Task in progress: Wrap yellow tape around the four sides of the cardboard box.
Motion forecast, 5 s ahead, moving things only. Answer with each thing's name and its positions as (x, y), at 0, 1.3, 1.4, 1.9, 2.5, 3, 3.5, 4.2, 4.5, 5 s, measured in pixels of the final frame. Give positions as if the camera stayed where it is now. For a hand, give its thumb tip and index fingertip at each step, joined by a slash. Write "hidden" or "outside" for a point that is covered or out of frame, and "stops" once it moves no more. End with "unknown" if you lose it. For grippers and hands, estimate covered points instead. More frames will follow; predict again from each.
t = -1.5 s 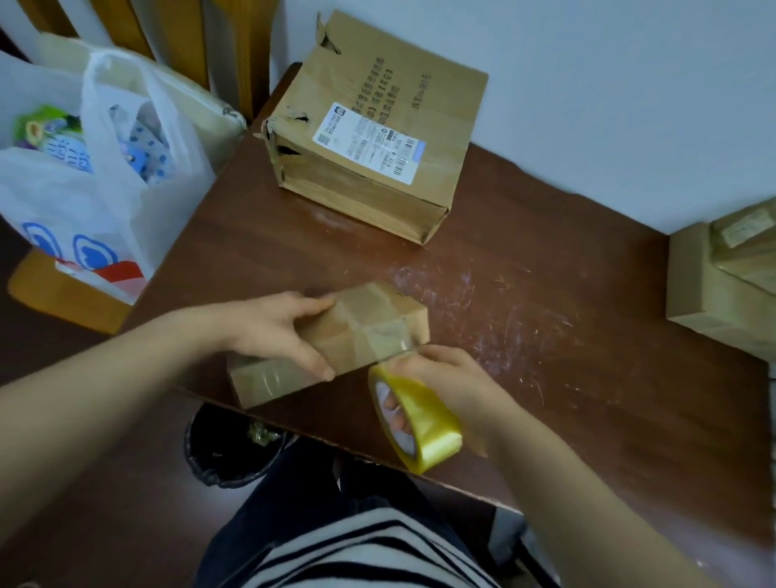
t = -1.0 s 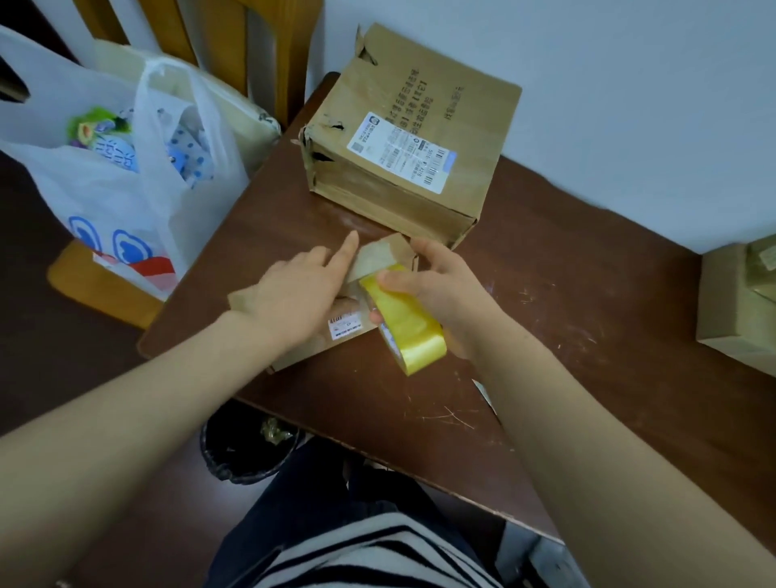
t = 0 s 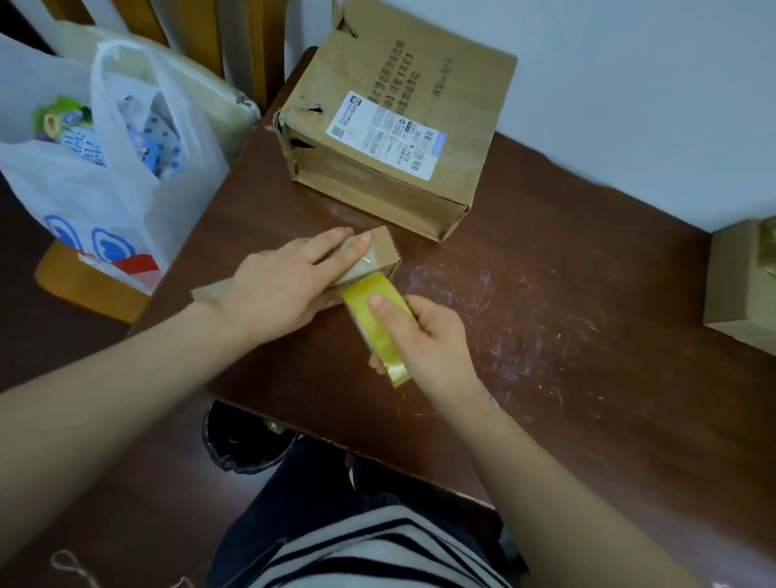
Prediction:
small flat cardboard box: (309, 281) (294, 322) (297, 322) (296, 322) (298, 327) (306, 304) (314, 295) (315, 308) stops
yellow tape roll: (382, 330) (384, 365) (397, 415) (402, 406) (402, 406) (396, 407) (369, 459) (362, 444) (368, 439) (374, 436)
slim metal utility knife: (482, 404) (482, 404) (482, 404) (482, 404) (482, 404) (482, 404) (482, 404) (482, 404) (512, 425) (466, 368)
left hand: (343, 291)/(365, 230) (327, 380)/(296, 263) (327, 382)/(297, 263) (331, 375)/(333, 275) (336, 353)/(365, 323) (347, 340)/(370, 286) (349, 336)/(386, 303) (372, 389)/(377, 394) (368, 373)/(374, 384) (370, 371)/(376, 378)
right hand: (368, 300)/(373, 320) (360, 326)/(364, 358) (372, 356)/(378, 398) (368, 355)/(374, 357) (365, 361)/(384, 363) (360, 342)/(377, 363) (374, 393)/(370, 429) (399, 399)/(392, 436) (504, 439)/(514, 414) (450, 354)/(434, 352)

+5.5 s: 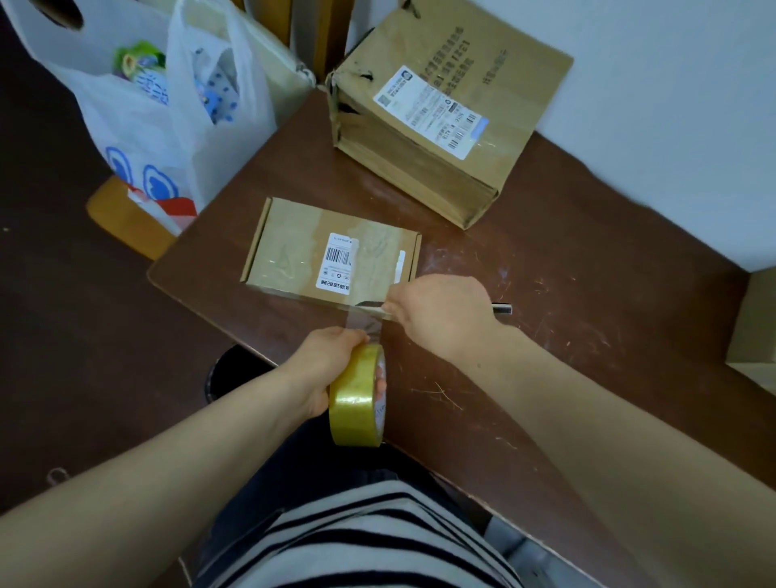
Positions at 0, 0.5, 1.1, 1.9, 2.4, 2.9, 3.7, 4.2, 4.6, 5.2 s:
small flat cardboard box: (332, 257) (332, 257) (332, 257) (332, 257) (332, 257) (331, 272) (330, 269) (331, 269) (331, 272) (374, 281)
yellow tape roll: (358, 395) (351, 396) (325, 404) (322, 402) (319, 407) (300, 417) (274, 448) (279, 441) (279, 437) (264, 433)
slim metal utility knife: (436, 307) (418, 315) (415, 309) (426, 326) (491, 333) stops
left hand: (370, 336)/(374, 343) (368, 336)/(371, 343) (354, 350)/(356, 354) (348, 348)/(350, 352) (349, 355)/(350, 360) (336, 369)/(336, 373) (316, 388)/(314, 396) (322, 381)/(317, 390) (322, 376)/(318, 385) (305, 366)/(301, 378)
right hand: (387, 293)/(389, 300) (387, 311)/(379, 322) (381, 312)/(378, 316) (390, 325)/(402, 339) (482, 316)/(489, 312) (371, 312)/(346, 279) (340, 327)/(347, 290) (344, 340)/(346, 287) (354, 345)/(347, 295) (415, 347)/(386, 294)

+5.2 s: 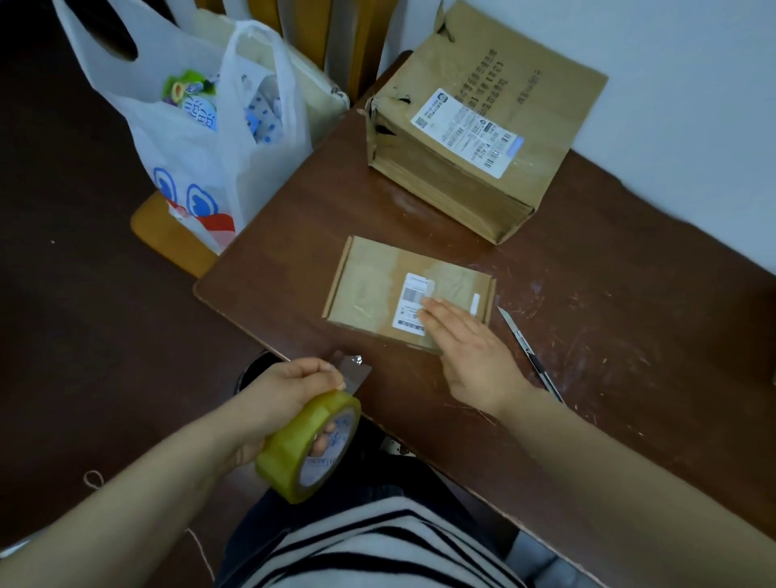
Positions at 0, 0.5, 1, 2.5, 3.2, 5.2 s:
yellow tape roll: (309, 446) (335, 425) (346, 400) (358, 401) (364, 401) (373, 316)
left hand: (347, 380)/(343, 392) (375, 355)/(374, 367) (386, 399)/(391, 342) (375, 339)/(380, 352) (378, 345)/(381, 357) (379, 258)/(392, 272)
right hand: (449, 362)/(421, 309) (380, 316)/(380, 337) (373, 324)/(380, 320) (387, 240)/(390, 246) (384, 222)/(381, 222) (412, 312)/(357, 261)

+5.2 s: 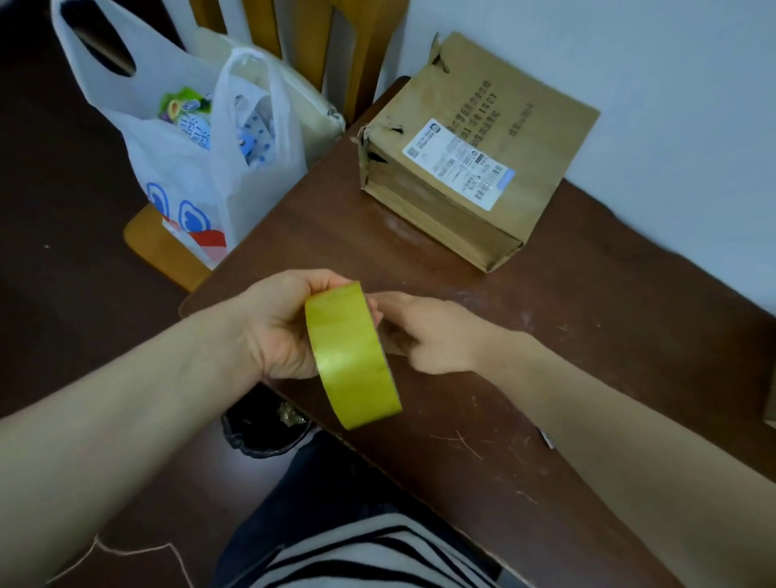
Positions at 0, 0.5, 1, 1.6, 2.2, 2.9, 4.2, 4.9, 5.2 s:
small flat cardboard box: (406, 333) (416, 314) (413, 300) (415, 311) (413, 295) (410, 330) (415, 332) (415, 336) (412, 338)
yellow tape roll: (353, 355) (345, 374) (339, 389) (345, 386) (355, 371) (328, 395) (351, 445) (367, 443) (367, 444)
right hand: (397, 345)/(343, 291) (392, 322)/(369, 276) (381, 313)/(366, 269) (309, 237)/(322, 255) (356, 294)/(339, 241) (366, 272)/(359, 254) (360, 293)/(351, 269) (325, 325)/(353, 266) (353, 366)/(360, 264)

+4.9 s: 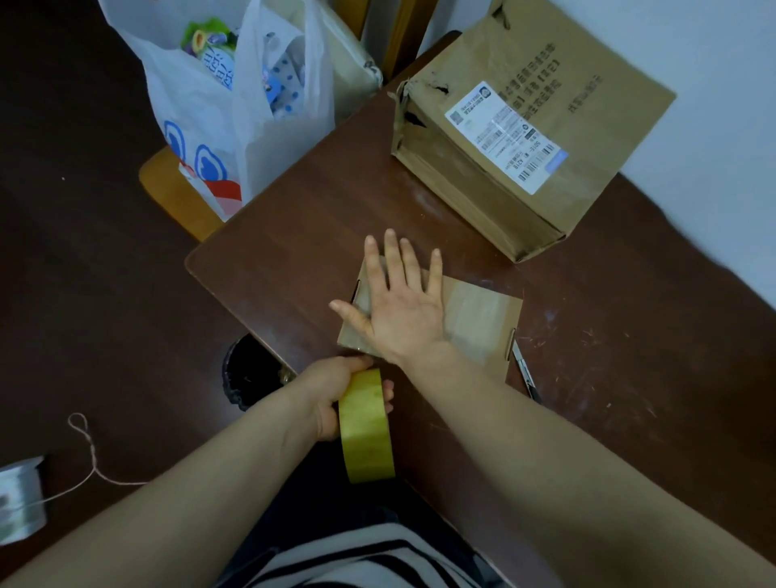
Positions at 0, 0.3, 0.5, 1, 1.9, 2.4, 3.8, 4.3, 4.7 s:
small flat cardboard box: (432, 323) (428, 324) (427, 322) (426, 347) (429, 326) (437, 330) (433, 352) stops
yellow tape roll: (366, 426) (366, 427) (368, 427) (335, 386) (329, 393) (346, 383) (388, 318) (364, 384) (312, 455)
left hand: (379, 363)/(385, 373) (381, 365)/(388, 379) (385, 362)/(388, 378) (374, 310)/(389, 331) (365, 320)/(367, 341) (369, 315)/(380, 322) (423, 268)/(430, 282) (411, 358)/(408, 357) (353, 395)/(355, 373)
right hand: (337, 297)/(374, 238) (361, 345)/(382, 237) (411, 383)/(392, 264) (417, 353)/(383, 293) (397, 317)/(387, 224) (329, 225)/(349, 200) (388, 395)/(422, 261) stops

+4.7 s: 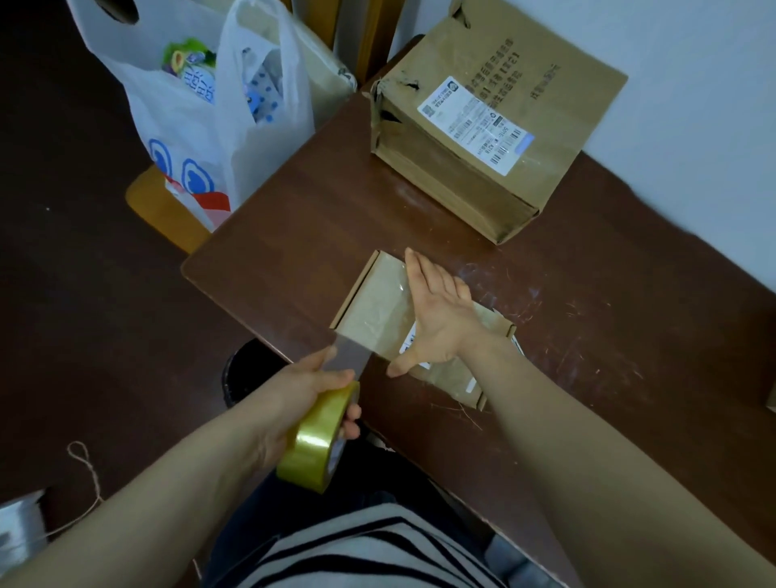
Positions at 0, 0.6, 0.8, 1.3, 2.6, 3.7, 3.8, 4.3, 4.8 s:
small flat cardboard box: (423, 331) (420, 331) (418, 330) (411, 341) (421, 294) (447, 291) stops
yellow tape roll: (319, 436) (317, 425) (317, 424) (317, 427) (356, 333) (360, 334) (362, 330) (355, 328) (361, 331)
slim metal utility knife: (519, 348) (519, 348) (519, 348) (519, 348) hidden hidden hidden (537, 371) (615, 277)
left hand: (354, 376)/(354, 357) (344, 353)/(354, 377) (345, 355)/(353, 378) (346, 356)/(359, 383) (388, 271)/(400, 300) (397, 270)/(391, 282) (395, 266)/(391, 282) (396, 268)/(396, 285) (395, 282)/(402, 298)
right hand: (384, 373)/(409, 245) (344, 304)/(398, 229) (345, 283)/(378, 239) (328, 306)/(356, 264) (407, 320)/(411, 228) (383, 215)/(402, 234) (409, 203)/(407, 222) (521, 368)/(537, 349) (602, 269)/(579, 265)

